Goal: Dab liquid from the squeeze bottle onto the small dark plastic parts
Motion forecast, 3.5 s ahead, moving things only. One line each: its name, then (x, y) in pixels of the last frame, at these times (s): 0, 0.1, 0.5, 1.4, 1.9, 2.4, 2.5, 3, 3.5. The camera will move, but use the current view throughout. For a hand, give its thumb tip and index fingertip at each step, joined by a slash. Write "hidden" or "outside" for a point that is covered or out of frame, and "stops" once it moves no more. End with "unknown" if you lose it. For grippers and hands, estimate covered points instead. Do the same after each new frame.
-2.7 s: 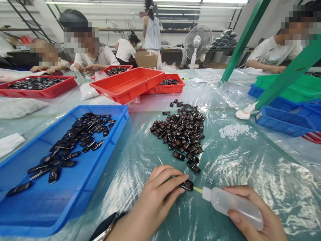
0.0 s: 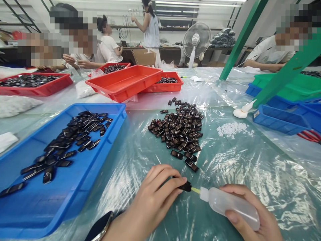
translucent squeeze bottle with yellow nozzle: hidden hidden (247, 188) (237, 166) stops
small dark plastic part: (185, 186) (185, 187) (171, 168) (173, 172) (176, 175) (187, 192) (187, 191) (189, 199) (190, 201)
left hand: (179, 188)/(188, 183) (179, 189)/(188, 184) (168, 172)/(175, 166) (172, 175)/(178, 170) (175, 179)/(183, 173) (183, 194)/(193, 188) (183, 195)/(194, 190) (186, 200)/(197, 194) (186, 202)/(196, 196)

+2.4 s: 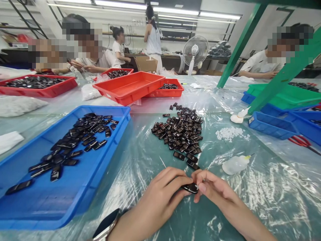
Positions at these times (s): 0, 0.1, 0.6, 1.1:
small dark plastic part: (190, 188) (190, 187) (193, 193) (194, 195)
left hand: (186, 190)/(196, 184) (187, 190)/(197, 186) (190, 194)/(200, 189) (190, 196)/(199, 190)
right hand: (199, 179)/(197, 189) (201, 180)/(198, 190) (207, 191)/(204, 201) (206, 190)/(203, 201)

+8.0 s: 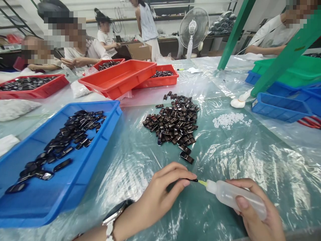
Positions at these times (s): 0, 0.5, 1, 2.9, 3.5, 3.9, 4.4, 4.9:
translucent squeeze bottle with yellow nozzle: (237, 197) (237, 197) (236, 198) (271, 188) (228, 154) stops
small dark plastic part: (191, 179) (188, 176) (188, 177) (167, 155) (171, 158) (173, 160) (178, 163) (182, 168)
left hand: (188, 181)/(199, 180) (186, 180)/(191, 165) (186, 181)/(194, 169) (167, 160)/(174, 150) (172, 161)/(178, 153) (174, 164)/(181, 155) (177, 166)/(185, 159) (181, 173)/(188, 163)
right hand: (234, 188)/(227, 189) (233, 188)/(227, 188) (235, 189)/(227, 189) (282, 182)/(263, 181) (227, 163)/(237, 148) (190, 173)/(181, 166) (189, 168)/(183, 172) (195, 171)/(189, 168)

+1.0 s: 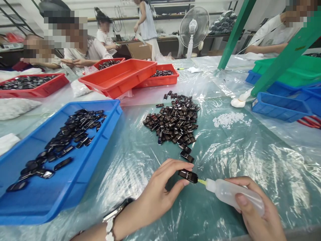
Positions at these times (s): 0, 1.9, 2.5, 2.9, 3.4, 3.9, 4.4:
translucent squeeze bottle with yellow nozzle: (236, 196) (271, 186) (227, 153) stops
small dark plastic part: (188, 175) (168, 154) (171, 157) (174, 159) (178, 162) (182, 167) (182, 168)
left hand: (187, 180)/(194, 168) (168, 159)/(174, 148) (172, 160)/(178, 152) (174, 162)/(181, 154) (177, 165)/(185, 158) (181, 171)/(188, 162) (183, 173)/(188, 162)
right hand: (234, 188)/(226, 188) (281, 181)/(263, 180) (227, 162)/(237, 147) (190, 172)/(181, 165) (189, 167)/(183, 171) (195, 170)/(189, 167) (193, 173)/(185, 168)

